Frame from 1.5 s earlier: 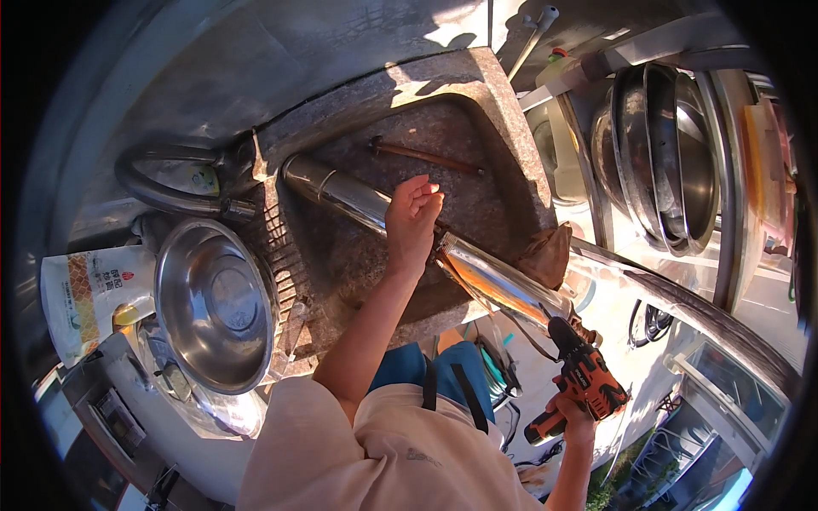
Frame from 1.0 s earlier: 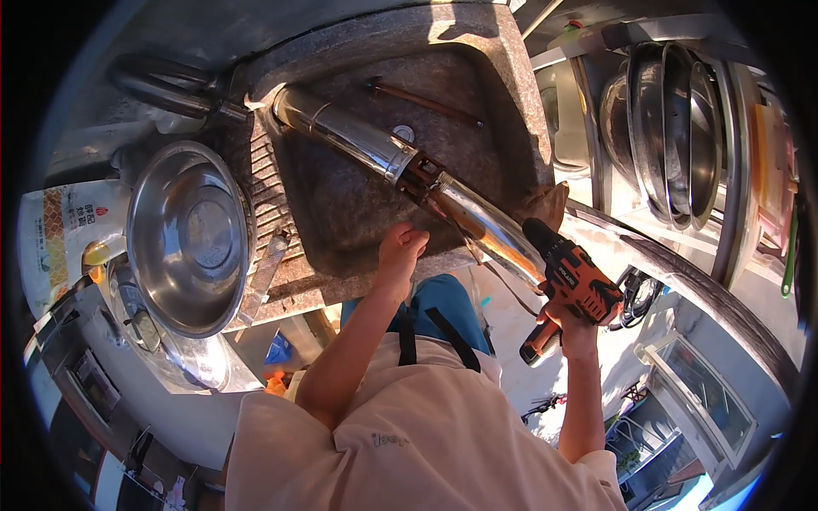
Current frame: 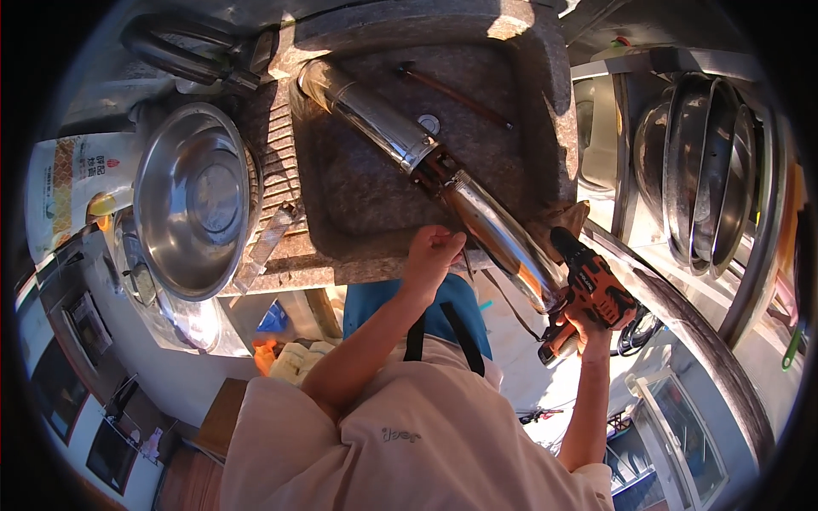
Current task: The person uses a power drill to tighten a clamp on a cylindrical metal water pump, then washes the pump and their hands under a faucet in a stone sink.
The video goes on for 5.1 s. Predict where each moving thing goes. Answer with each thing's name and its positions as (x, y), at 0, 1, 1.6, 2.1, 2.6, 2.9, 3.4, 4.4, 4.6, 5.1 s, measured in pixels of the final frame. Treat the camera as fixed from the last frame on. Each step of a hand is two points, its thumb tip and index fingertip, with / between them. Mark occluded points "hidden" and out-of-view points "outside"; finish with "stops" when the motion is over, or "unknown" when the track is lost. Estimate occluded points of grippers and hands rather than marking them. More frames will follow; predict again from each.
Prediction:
orange and black cordless drill: (592, 282) (568, 265) (558, 278) (557, 277) (548, 291) (548, 287) (533, 295) (547, 287) (550, 283) (575, 241)
left hand: (457, 232)/(454, 232) (474, 210)/(469, 198) (435, 203)/(469, 194) (461, 201)/(467, 202) (423, 203)/(466, 186) (468, 195)/(472, 196) (436, 195)/(465, 184) (464, 188)/(467, 192) (461, 186)/(464, 190) (479, 197)/(480, 197)
right hand: (565, 307)/(573, 283) (550, 297)/(554, 269) (535, 301)/(544, 274) (533, 301)/(536, 283) (521, 315)/(527, 292) (522, 309)/(525, 296) (514, 311)/(519, 291) (522, 311)/(528, 291) (522, 311)/(525, 292) (544, 284)/(543, 249)

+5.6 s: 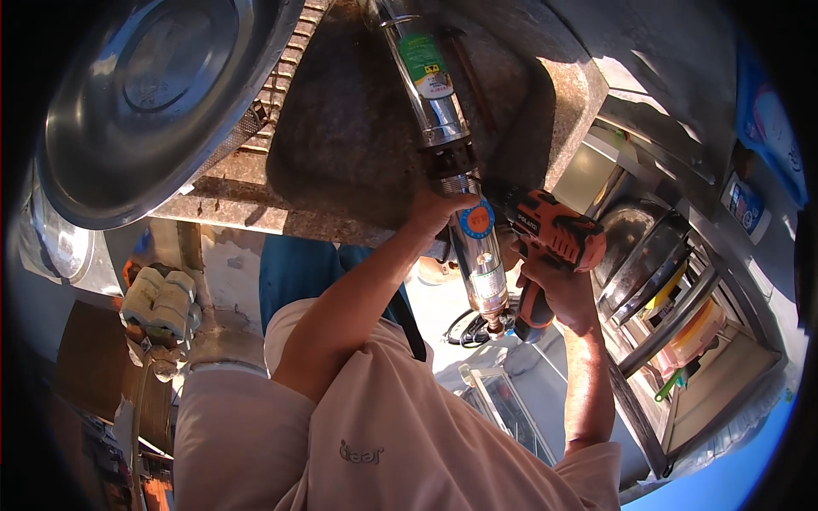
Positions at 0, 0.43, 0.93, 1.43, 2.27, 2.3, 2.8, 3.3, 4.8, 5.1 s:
orange and black cordless drill: (553, 229) (554, 231) (554, 229) (554, 206) (561, 205) (560, 205) (564, 204) (559, 202) (595, 269) (548, 294)
left hand: (476, 199)/(467, 195) (477, 200)/(468, 193) (478, 199)/(469, 190) (480, 200)/(469, 189) (483, 202)/(471, 180) (482, 202)/(471, 180) (482, 203)/(472, 179) (473, 191)/(480, 168) (355, 205)/(358, 191) (189, 223)/(187, 213)
right hand: (526, 266)/(525, 236) (526, 268)/(526, 241) (526, 267)/(526, 237) (525, 247)/(526, 223) (537, 248)/(533, 228) (538, 248)/(534, 229) (537, 247)/(534, 221) (540, 249)/(532, 219) (575, 308)/(577, 282) (530, 325)/(531, 291)

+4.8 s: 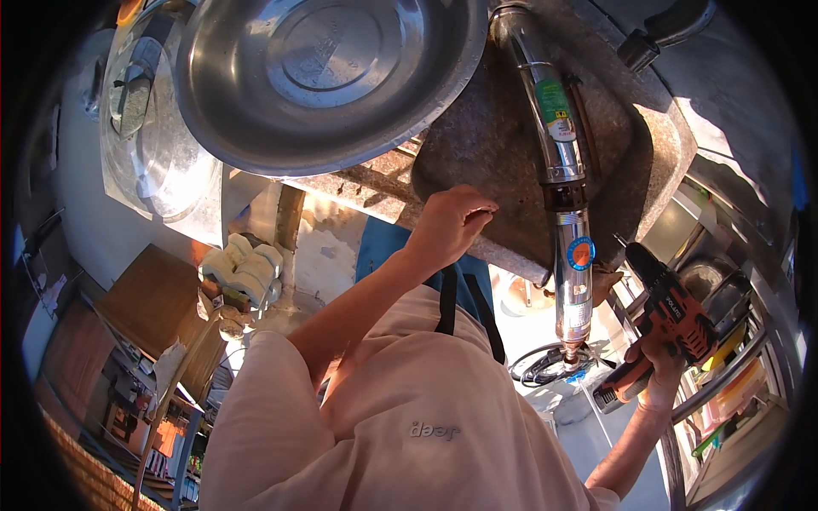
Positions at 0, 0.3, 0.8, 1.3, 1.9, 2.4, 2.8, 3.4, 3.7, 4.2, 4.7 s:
orange and black cordless drill: (670, 310) (630, 328) (615, 360) (605, 374) (605, 347) (603, 342) (606, 340) (567, 375) (566, 356) (575, 299) (246, 281)
left hand: (488, 219)/(492, 208) (322, 199)/(322, 190) (342, 178)/(341, 173) (337, 168)/(340, 160) (361, 178)/(357, 170) (361, 176)/(361, 171) (457, 113)/(458, 95) unknown
right hand: (649, 341)/(654, 320) (611, 350)/(616, 322) (593, 372)/(598, 353) (583, 372)/(589, 360) (580, 349)/(585, 335) (577, 343)/(585, 322) (573, 340)/(587, 317) (530, 375)/(545, 357) (526, 353)/(540, 329) (536, 309)/(537, 278) (291, 266)/(256, 215)

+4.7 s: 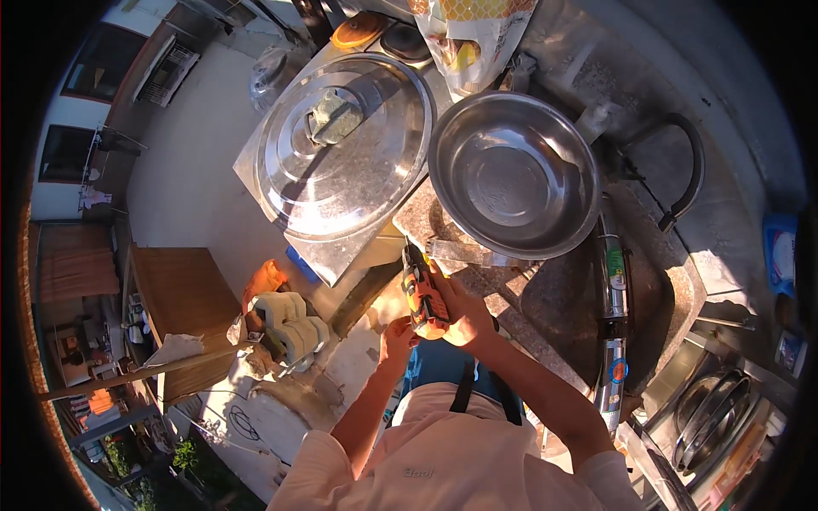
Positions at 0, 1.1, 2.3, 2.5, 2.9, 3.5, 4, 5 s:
orange and black cordless drill: (424, 296) (426, 194) stops
long rusty metal strip: (629, 291) (629, 291) (639, 273) (629, 283) (589, 266) (590, 255) (600, 263) (597, 305)
left hand: (414, 324)/(413, 318) (458, 326)/(459, 312) (543, 321)/(548, 304) (578, 279)/(586, 262) (635, 174)/(639, 150) (628, 209)/(633, 194) (601, 264)/(602, 269) (578, 284)/(577, 283)
right hand: (431, 316)/(437, 263) (431, 242)/(436, 217) (637, 307)/(636, 308) (624, 317)/(622, 317) (588, 284)/(585, 284) (601, 255)/(598, 259) (611, 271)/(604, 268) (613, 309)/(607, 302)

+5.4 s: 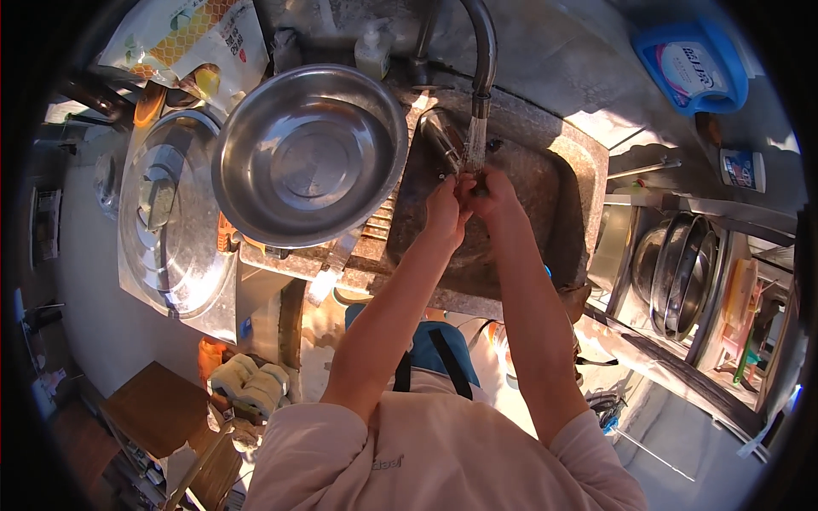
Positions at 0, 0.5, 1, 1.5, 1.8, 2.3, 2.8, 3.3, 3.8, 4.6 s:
long rusty metal strip: (473, 183) (478, 170) (479, 186) (488, 210) (492, 222) (486, 226) (473, 211) (445, 208) (450, 207) (462, 202)
left hand: (457, 178)/(468, 179) (455, 161)/(469, 160) (463, 182)/(474, 184) (475, 205)/(482, 211) (477, 211)/(486, 222) (473, 207)/(485, 221) (463, 185)/(483, 197) (437, 176)/(456, 186) (435, 178)/(454, 186) (454, 194)/(471, 196)
right hand: (478, 165)/(467, 164) (473, 152)/(465, 148) (481, 174)/(473, 172) (495, 200)/(483, 196) (506, 222)/(491, 210) (501, 229)/(489, 215) (487, 201)/(473, 202) (536, 255)/(533, 247) (546, 307)/(548, 297) (570, 287)/(578, 276)

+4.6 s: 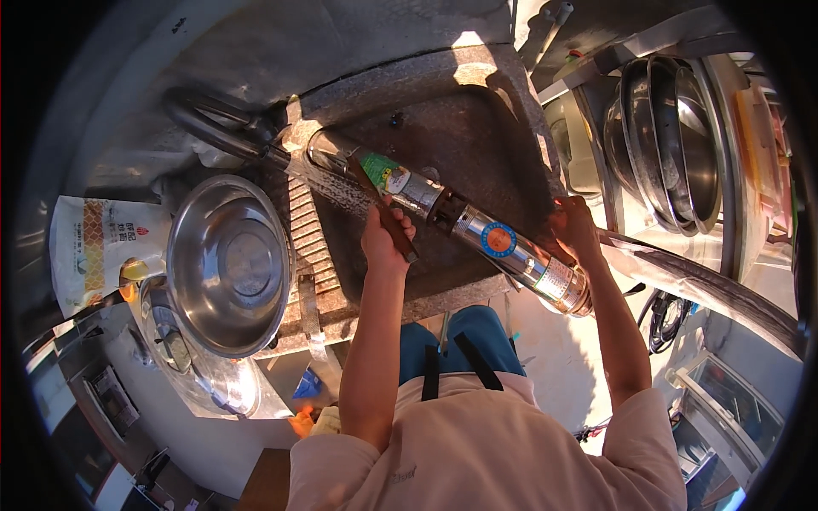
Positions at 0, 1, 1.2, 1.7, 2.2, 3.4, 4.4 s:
long rusty metal strip: (383, 210) (383, 254) (379, 254) (372, 232) (385, 224) (380, 215) (366, 254)
small black clamp piece: (396, 120) (402, 124) (403, 120) (378, 192) (382, 196) (389, 198) (421, 250)
left hand: (369, 208)/(389, 197) (374, 258)/(392, 248) (371, 256)/(387, 247) (352, 229)/(371, 218) (369, 219)/(387, 212) (366, 213)/(385, 215) (371, 261)/(386, 265)
right hand: (553, 218)/(556, 201) (401, 132)/(404, 110) (402, 133)/(405, 112) (372, 214)/(371, 177) (381, 212)/(385, 178) (390, 196)/(390, 184) (421, 245)/(419, 236)

